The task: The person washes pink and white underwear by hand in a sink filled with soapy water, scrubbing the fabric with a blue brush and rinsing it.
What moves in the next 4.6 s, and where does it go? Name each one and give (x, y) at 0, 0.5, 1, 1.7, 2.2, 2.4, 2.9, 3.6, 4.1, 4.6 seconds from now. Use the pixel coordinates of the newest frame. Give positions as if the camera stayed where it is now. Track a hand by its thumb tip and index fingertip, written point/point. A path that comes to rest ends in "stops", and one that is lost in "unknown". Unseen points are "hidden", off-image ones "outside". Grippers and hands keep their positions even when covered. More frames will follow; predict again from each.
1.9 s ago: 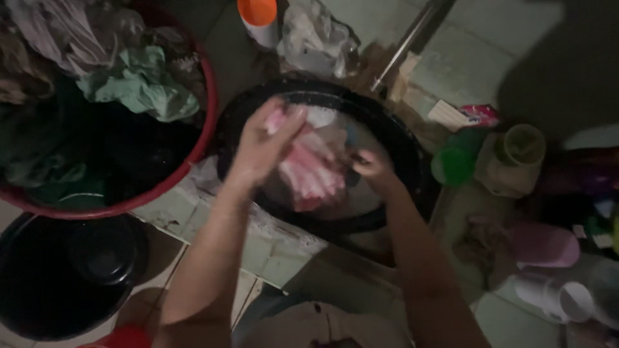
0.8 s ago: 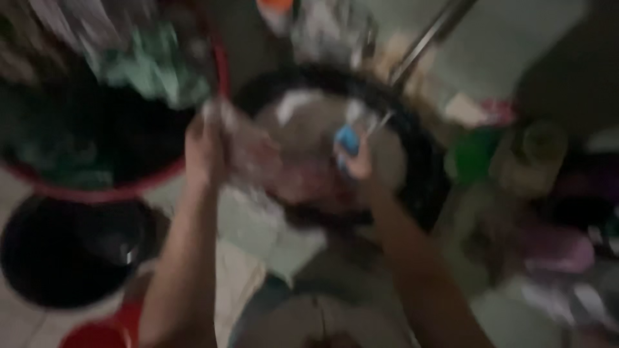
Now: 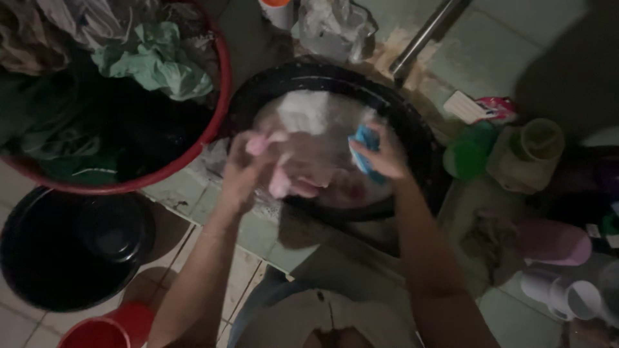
pink and white underwear: (295, 172) (279, 185) (280, 147) (306, 141) (274, 173) (295, 166) (274, 132) (294, 157) (302, 161) (266, 187)
blue scrub brush: (367, 150) (331, 162) (335, 112) (356, 160) (345, 143) (237, 158) (299, 149) (355, 128) (385, 120) (326, 158)
left hand: (272, 155)/(266, 138) (217, 162)/(225, 157) (243, 82)/(269, 98) (316, 126)/(307, 101) (218, 170)/(231, 153) (196, 166)/(220, 158) (257, 111)/(270, 124) (262, 149)/(261, 137) (207, 149)/(221, 147) (184, 171)/(209, 167)
right hand: (353, 138)/(366, 118) (309, 142)/(330, 117) (318, 143)/(335, 107) (367, 188)/(369, 170) (334, 135)/(350, 125) (272, 154)/(284, 139) (300, 160)/(297, 156) (343, 152)/(347, 131) (390, 142)/(382, 126) (300, 128)/(313, 121)

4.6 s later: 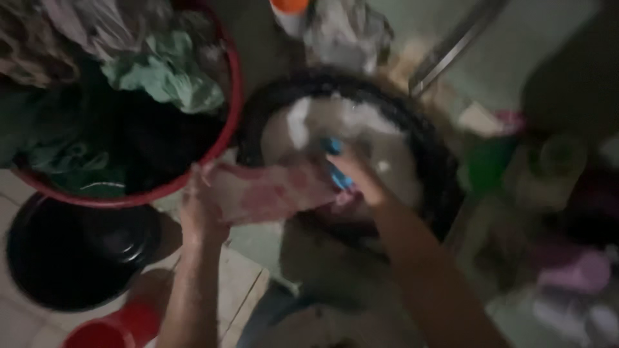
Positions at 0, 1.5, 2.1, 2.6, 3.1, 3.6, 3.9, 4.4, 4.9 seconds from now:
pink and white underwear: (273, 189) (289, 175) (322, 167) (290, 195) (274, 171) (357, 165) (312, 137) (365, 153) (367, 139)
blue scrub brush: (337, 162) (347, 144) (372, 151) (287, 154) (332, 164) (471, 104) (456, 98) stops
left hand: (189, 171)/(214, 166) (224, 144)/(252, 138) (320, 169)/(329, 162) (254, 168)/(256, 157) (208, 141)/(240, 137) (385, 158)/(388, 129) (259, 57)/(278, 37) (374, 113)/(377, 120) (343, 108)/(367, 127)
right hand: (310, 128)/(323, 121) (340, 140)/(350, 123) (363, 170)/(359, 159) (301, 144)/(311, 132) (325, 164)/(335, 147) (421, 119)/(434, 96) (392, 157)/(383, 150) (390, 96)/(397, 96) (364, 134)/(369, 126)

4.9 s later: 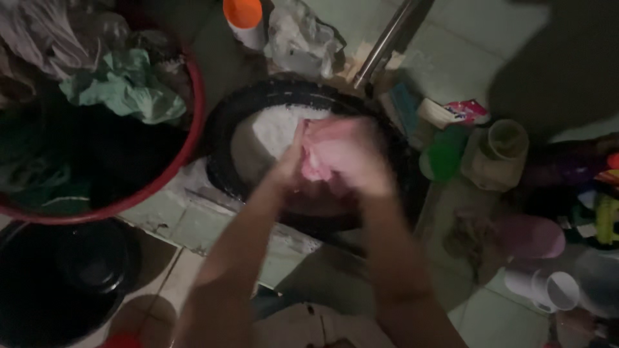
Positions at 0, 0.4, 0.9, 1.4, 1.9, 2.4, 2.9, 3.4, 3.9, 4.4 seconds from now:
pink and white underwear: (331, 150) (327, 147) (322, 151) (315, 139) (339, 147) (324, 133) (309, 151) (347, 131) (326, 156) (324, 152)
left hand: (302, 122)/(328, 138) (316, 159)/(328, 163) (318, 130)/(330, 134) (310, 150)/(322, 153) (317, 116)/(334, 123) (306, 125)/(318, 121) (319, 129)/(331, 122) (316, 151)/(302, 120) (321, 127)/(345, 131) (319, 125)/(331, 126)
right hand: (329, 146)/(333, 138) (340, 125)/(343, 109) (333, 142)/(342, 139) (344, 156)/(344, 146) (329, 147)/(330, 136) (323, 155)/(323, 143) (302, 144)/(304, 132) (343, 134)/(351, 105) (334, 180)/(337, 161) (356, 124)/(358, 125)

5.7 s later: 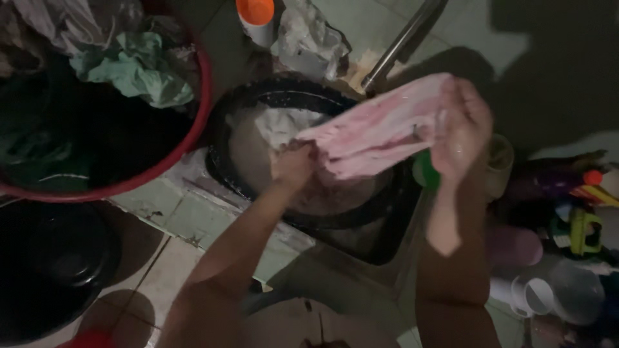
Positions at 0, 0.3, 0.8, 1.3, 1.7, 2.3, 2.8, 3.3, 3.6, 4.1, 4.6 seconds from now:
pink and white underwear: (377, 130) (356, 141) (372, 145) (335, 163) (339, 154) (307, 162) (317, 170) (270, 176) (296, 158) (374, 120) (299, 171)
blue scrub brush: (401, 108) (401, 108) (401, 108) (401, 108) (401, 108) (402, 101) (259, 177) (324, 147) (341, 150) (464, 102) (350, 158)
left hand: (323, 156)/(314, 146) (360, 156)/(353, 166) (320, 130)/(300, 118) (346, 143)/(358, 143) (311, 120)/(320, 132) (260, 148)/(266, 160) (230, 182)/(237, 188) (179, 156)/(194, 155) (281, 146)/(273, 123) (365, 119)/(358, 107) (234, 176)/(239, 173)
right hand: (449, 87)/(438, 86) (410, 106)/(399, 92) (430, 140)/(430, 124) (349, 115)/(350, 127) (363, 159)/(362, 146) (390, 112)/(408, 94) (275, 153)/(286, 144) (329, 149)/(338, 135) (337, 160)/(339, 144) (430, 128)/(448, 103) (340, 149)/(343, 146)

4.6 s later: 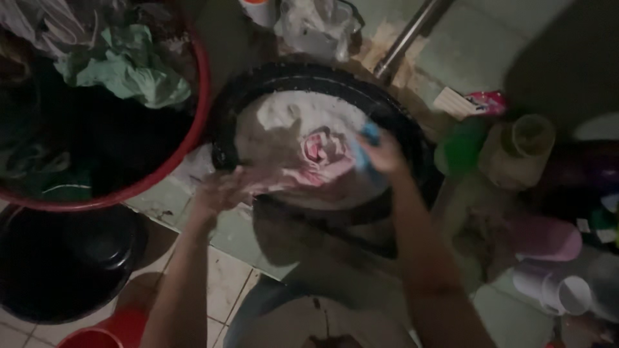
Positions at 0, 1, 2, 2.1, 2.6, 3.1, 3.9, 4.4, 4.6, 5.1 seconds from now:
pink and white underwear: (309, 164) (264, 163) (290, 146) (301, 157) (329, 164) (375, 158) (251, 184) (294, 173) (310, 177) (320, 155)
blue scrub brush: (366, 148) (304, 140) (348, 160) (354, 154) (397, 149) (449, 119) (311, 152) (358, 137) (304, 125) (440, 102)
left hand: (241, 173)/(247, 167) (220, 110)/(231, 134) (298, 157)/(313, 159) (291, 158)/(310, 156) (254, 143)/(274, 152) (302, 146)/(297, 134) (192, 177)/(212, 166) (238, 153)/(249, 158) (303, 181)/(305, 169) (203, 118)/(222, 133)
right hand: (355, 136)/(359, 132) (313, 163)/(319, 148) (339, 158)/(345, 158) (341, 157)/(349, 149) (401, 149)/(400, 140) (476, 128)/(466, 123) (296, 153)/(295, 140) (345, 146)/(346, 139) (306, 165)/(303, 148) (449, 131)/(446, 112)

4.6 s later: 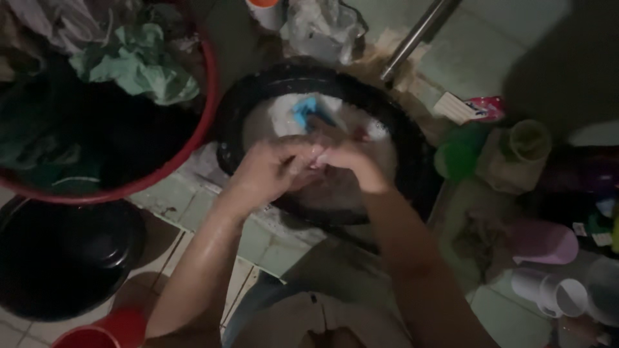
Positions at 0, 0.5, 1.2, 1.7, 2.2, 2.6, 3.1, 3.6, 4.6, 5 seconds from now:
pink and white underwear: (314, 164) (328, 138) (345, 150) (321, 175) (222, 161) (325, 161) (303, 91) (343, 66) (309, 123) (317, 132)
blue scrub brush: (309, 113) (450, 82) (405, 83) (267, 167) (314, 159) (447, 70) hidden hidden (435, 102) (435, 102)
left hand: (311, 163)/(312, 152) (214, 98)/(231, 114) (308, 121)/(315, 127) (227, 162)/(240, 165) (159, 132)/(193, 135) (305, 153)/(298, 128) outside outside (331, 121)/(334, 120) (295, 117)/(293, 112)
right hand: (310, 155)/(306, 139) (454, 115)/(452, 97) (391, 115)/(395, 107) (278, 152)/(293, 150) (300, 151)/(312, 141) (416, 96)/(436, 74) (437, 100)/(435, 93) outside (340, 113)/(348, 112) (354, 117)/(366, 113)

